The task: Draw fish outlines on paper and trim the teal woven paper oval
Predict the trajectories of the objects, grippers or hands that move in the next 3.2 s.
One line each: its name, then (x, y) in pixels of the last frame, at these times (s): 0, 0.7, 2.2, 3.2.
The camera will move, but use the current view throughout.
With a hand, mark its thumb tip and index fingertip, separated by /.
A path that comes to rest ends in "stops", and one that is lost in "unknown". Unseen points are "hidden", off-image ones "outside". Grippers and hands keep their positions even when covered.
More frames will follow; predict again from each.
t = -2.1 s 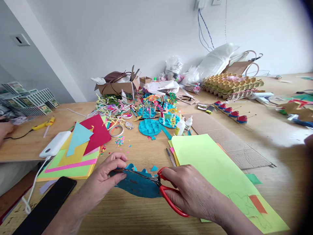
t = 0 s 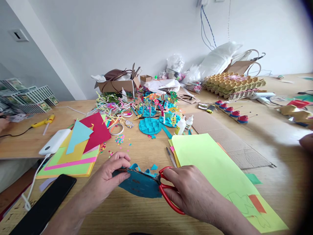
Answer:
teal woven paper oval: (139, 183) (140, 186) (127, 169) (137, 168)
red-handled scissors: (161, 183) (162, 186) (178, 186) (154, 181)
left hand: (128, 172)/(132, 174) (130, 176)/(134, 178) (117, 163)/(121, 162) (126, 167)/(136, 161)
right hand: (163, 184)/(169, 188) (162, 188)/(169, 191) (172, 194)/(180, 196) (159, 175)/(156, 185)

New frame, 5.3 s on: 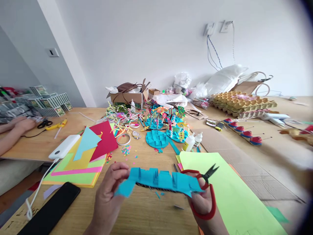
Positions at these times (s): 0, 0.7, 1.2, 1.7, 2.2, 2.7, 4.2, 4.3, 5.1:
teal woven paper oval: (161, 181) (144, 169) (136, 167) (141, 176) (141, 179) (142, 181) (140, 186) (140, 186) (141, 190)
red-handled scissors: (204, 183) (193, 180) (183, 180) (179, 186) (178, 186) (179, 188) (178, 194) (177, 195) (177, 198)
left hand: (128, 180)/(129, 175) (124, 173)/(118, 167) (119, 172)/(114, 168) (121, 177)/(117, 171) (122, 177)/(119, 172) (123, 179)/(119, 175) (119, 181)/(117, 176) (119, 180)/(116, 175) (120, 182)/(118, 178)
right hand: (181, 182)/(177, 183) (173, 183)/(176, 184) (183, 185)/(185, 188) (179, 188)/(179, 187) (181, 190)/(178, 185) (180, 190)/(183, 195) (180, 197)/(184, 204) (180, 199)/(186, 207) (180, 204)/(189, 211)

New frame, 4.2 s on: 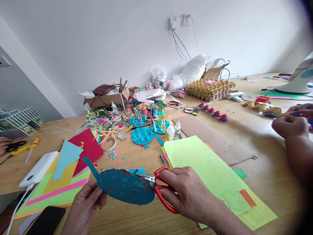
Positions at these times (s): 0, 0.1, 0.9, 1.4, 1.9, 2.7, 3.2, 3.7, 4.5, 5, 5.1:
teal woven paper oval: (126, 186) (126, 186) (126, 190) (128, 190) (129, 192) (129, 194) (130, 197) (129, 199) (127, 191) stops
red-handled scissors: (157, 183) (157, 184) (157, 187) (157, 185) (157, 187) (158, 190) (158, 193) (157, 194) (163, 200) (160, 200) (158, 198)
left hand: (102, 188)/(101, 184) (102, 188)/(100, 183) (101, 189)/(101, 186) (102, 191)/(103, 189) (104, 191)/(103, 192) (103, 193)/(103, 193) (103, 195)/(105, 193) (102, 194)/(104, 195) (99, 193)/(101, 190) (97, 195)/(102, 194) (100, 193)/(105, 194)
right hand: (158, 185)/(164, 190) (159, 187)/(165, 192) (160, 192)/(167, 195) (159, 190)/(163, 191) (158, 190)/(162, 193) (161, 194)/(166, 197) (160, 197)/(166, 199) (159, 198)/(166, 202) (164, 207)/(169, 207) (164, 206)/(162, 201) (162, 203)/(160, 199)

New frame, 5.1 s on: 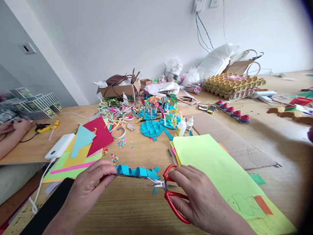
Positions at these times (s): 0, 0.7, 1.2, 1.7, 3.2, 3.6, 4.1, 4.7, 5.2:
teal woven paper oval: (137, 173) (138, 174) (138, 178) (139, 180) (140, 182) (141, 183) (141, 184) (141, 186) (142, 190)
red-handled scissors: (166, 187) (162, 175) (160, 177) (161, 180) (162, 180) (162, 181) (162, 181) stops
left hand: (113, 173)/(117, 174) (120, 168)/(123, 170) (122, 168)/(125, 172) (123, 169)/(125, 174) (125, 170)/(127, 176) (127, 171)/(129, 177) (128, 171)/(129, 178) (128, 171)/(129, 177) (131, 174)/(132, 181)
right hand: (170, 192)/(169, 188) (162, 178)/(165, 175) (159, 179)/(163, 177) (161, 182)/(167, 184) (163, 182)/(166, 184) (164, 184)/(167, 183) (162, 184)/(166, 185) (163, 184)/(165, 185) (163, 187)/(166, 187)

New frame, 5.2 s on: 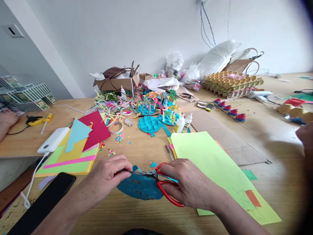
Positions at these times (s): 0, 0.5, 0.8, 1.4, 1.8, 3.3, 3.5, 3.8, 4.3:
teal woven paper oval: (140, 185) (140, 187) (140, 186) (129, 171) (119, 152) (126, 156) (130, 159) (133, 162) (141, 169)
red-handled scissors: (159, 180) (159, 181) (161, 182) (167, 186) (171, 193) (186, 168) (180, 155) (175, 145) (173, 145)
left hand: (128, 170)/(130, 177) (129, 171)/(130, 177) (129, 170)/(131, 177) (115, 164)/(119, 168) (100, 165)/(109, 164) (100, 172)/(108, 172) unknown
right hand: (161, 183)/(164, 182) (160, 183)/(167, 185) (160, 184)/(164, 183) (167, 185)/(170, 190) (172, 188)/(174, 195) (175, 176)/(181, 179) (170, 156)/(170, 156) (166, 150)/(166, 149) (165, 151)/(165, 152)

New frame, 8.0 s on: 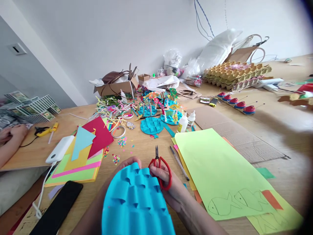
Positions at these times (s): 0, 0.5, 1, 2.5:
teal woven paper oval: (135, 206) (137, 198) hidden (140, 162)
red-handled scissors: (159, 166) (165, 163) (181, 175) (171, 166)
right hand: (151, 167)/(154, 171) (158, 159)/(159, 164) (177, 183)/(176, 178) (173, 168)/(172, 165)

